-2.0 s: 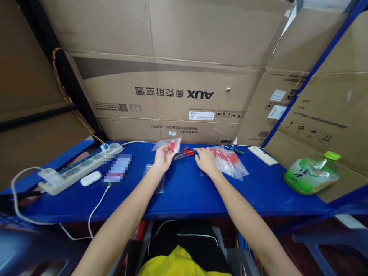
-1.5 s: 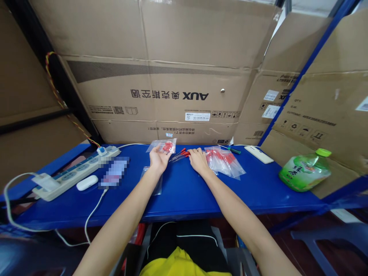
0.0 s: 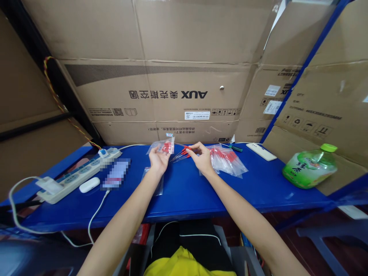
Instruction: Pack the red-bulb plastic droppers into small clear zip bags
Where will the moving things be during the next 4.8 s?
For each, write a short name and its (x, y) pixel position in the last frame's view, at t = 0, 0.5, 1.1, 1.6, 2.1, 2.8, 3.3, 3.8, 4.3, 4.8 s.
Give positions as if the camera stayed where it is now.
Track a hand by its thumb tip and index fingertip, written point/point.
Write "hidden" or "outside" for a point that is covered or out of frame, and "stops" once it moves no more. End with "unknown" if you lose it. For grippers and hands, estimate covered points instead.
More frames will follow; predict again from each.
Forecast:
clear zip bag: (162, 146) (161, 146) (170, 147) (172, 147) (174, 148) (178, 149) (178, 149) (192, 150) (182, 154) (184, 156)
left hand: (160, 147)/(162, 142) (158, 147)/(161, 141) (167, 145)/(170, 140) (177, 149)/(176, 142) (182, 150)/(180, 144) (186, 153)/(184, 146) (187, 153)/(185, 145) (189, 153)/(186, 140) (180, 146)/(181, 146) (179, 143)/(178, 145)
right hand: (187, 149)/(189, 150) (190, 147)/(193, 145) (192, 147)/(194, 146) (188, 150)/(189, 145) (187, 152)/(186, 146) (189, 151)/(196, 154) (189, 148)/(191, 149) (196, 142)/(200, 144) (187, 149)/(189, 146) (190, 146)/(192, 150)

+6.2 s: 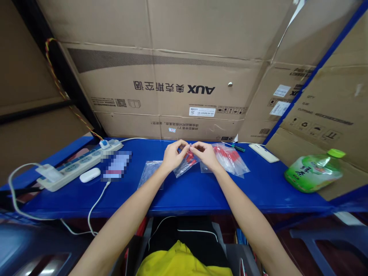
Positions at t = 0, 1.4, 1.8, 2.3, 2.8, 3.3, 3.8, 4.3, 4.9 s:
clear zip bag: (186, 160) (187, 158) (186, 158) (187, 155) (190, 152) (195, 150) (220, 156) (219, 161) (219, 161)
clear zip bag: (151, 174) (151, 174) (151, 174) (151, 174) (151, 174) (151, 174) (151, 174) (161, 167) (179, 167)
left hand: (189, 146)/(188, 150) (189, 146)/(189, 149) (190, 147)/(189, 148) (187, 144)/(185, 148) (185, 140)/(184, 142) (183, 139)/(183, 142) (162, 151)/(158, 152) (167, 155)/(165, 155) (184, 151)/(184, 150)
right hand: (189, 149)/(192, 151) (189, 148)/(191, 151) (190, 148)/(192, 151) (191, 147)/(195, 151) (197, 142)/(199, 148) (202, 140)/(202, 143) (227, 144)/(227, 145) (202, 143)/(199, 141) (187, 150)/(185, 152)

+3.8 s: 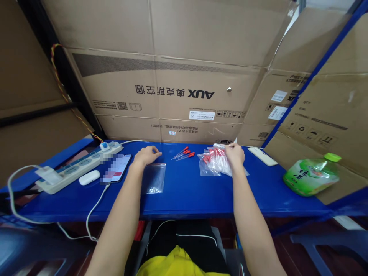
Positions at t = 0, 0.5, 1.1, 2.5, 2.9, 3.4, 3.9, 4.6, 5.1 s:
clear zip bag: (154, 178) (161, 170) (179, 170) (176, 146) (190, 140) (173, 145) (173, 151) (162, 150) (159, 149)
left hand: (162, 154)/(158, 155) (166, 158)/(164, 158) (183, 154)/(184, 153) (186, 156)/(182, 161) (191, 154)/(189, 160) (175, 143)/(179, 139) (172, 142)/(174, 143) (158, 141)/(162, 143) (155, 140)/(159, 142)
right hand: (226, 147)/(226, 148) (202, 146)/(199, 144) (187, 153)/(184, 155) (188, 155)/(189, 148) (194, 148)/(198, 145) (181, 156)/(188, 151) (185, 154)/(186, 154) (194, 158)/(192, 156) (194, 158)/(192, 158)

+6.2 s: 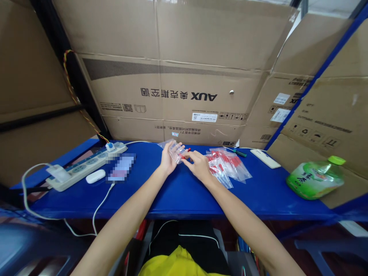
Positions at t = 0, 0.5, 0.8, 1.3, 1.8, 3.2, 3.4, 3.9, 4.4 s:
clear zip bag: (172, 150) (173, 150) (168, 152) (165, 151) (161, 149) (174, 150) (173, 150) (175, 151) (169, 150)
red-bulb plastic dropper: (182, 155) (179, 152) (171, 154) (169, 153) (164, 150) hidden hidden hidden hidden
red-bulb plastic dropper: hidden hidden (186, 155) (190, 157) (188, 151) (179, 153) (178, 153) (179, 154) hidden
left hand: (173, 142)/(175, 142) (176, 144)/(178, 142) (167, 144)/(169, 144) (162, 143)/(164, 144) (157, 143)/(158, 144) (176, 147)/(178, 143) (175, 147)/(177, 144) (176, 149)/(178, 144) (169, 147)/(169, 144)
right hand: (182, 159)/(182, 158) (185, 156)/(183, 158) (197, 152)/(195, 146) (197, 156)/(195, 156) (193, 152)/(191, 152) (184, 157)/(184, 157) (184, 156)/(184, 154) (185, 155)/(185, 154) (194, 152)/(192, 148)

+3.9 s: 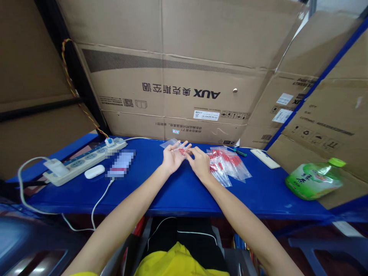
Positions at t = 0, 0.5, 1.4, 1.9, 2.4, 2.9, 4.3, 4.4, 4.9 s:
clear zip bag: (175, 149) (169, 148) (163, 146) (156, 146) (168, 148) (173, 148) (170, 143) (169, 142) (167, 144)
red-bulb plastic dropper: hidden (188, 152) (187, 157) (186, 149) (181, 152) (178, 154) hidden hidden hidden
left hand: (177, 146)/(179, 141) (170, 144)/(170, 141) (163, 142)/(162, 141) (153, 140)/(154, 135) (168, 143)/(169, 140) (176, 144)/(176, 140) (168, 141)/(171, 131) (168, 140)/(170, 132) (165, 141)/(166, 135)
right hand: (185, 153)/(186, 152) (194, 150)/(193, 146) (194, 156)/(193, 155) (193, 151)/(191, 151) (184, 156)/(182, 154) (183, 158)/(182, 158) (188, 157)/(188, 148) (187, 158)/(187, 148) (192, 156)/(190, 153)

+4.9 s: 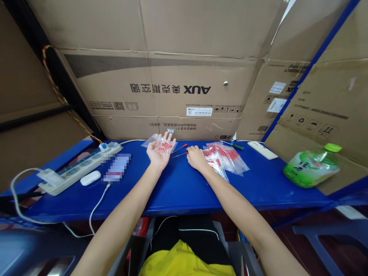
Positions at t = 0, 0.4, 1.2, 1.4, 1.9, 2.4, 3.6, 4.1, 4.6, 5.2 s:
clear zip bag: (160, 144) (153, 144) (165, 147) (166, 147) (168, 146) (167, 148) (152, 146) (154, 147) (158, 144) (161, 145)
red-bulb plastic dropper: (182, 154) (185, 143) (175, 151) (173, 152) (173, 151) hidden hidden hidden hidden hidden
red-bulb plastic dropper: (182, 147) (182, 147) (182, 147) (182, 147) (182, 147) (182, 147) (180, 139) (172, 147) (167, 148) (165, 148)
left hand: (158, 141)/(159, 135) (151, 141)/(150, 136) (166, 143)/(168, 136) (167, 144)/(169, 137) (169, 144)/(172, 136) (168, 144)/(169, 140) (150, 143)/(149, 139) (152, 142)/(152, 140) (158, 143)/(160, 135) (162, 143)/(166, 135)
right hand: (188, 154)/(186, 151) (190, 145)/(188, 145) (179, 155)/(174, 154) (179, 157)/(175, 155) (181, 152)/(180, 152) (182, 152)/(187, 154) (185, 140)/(185, 141) (174, 149)/(172, 149) stops

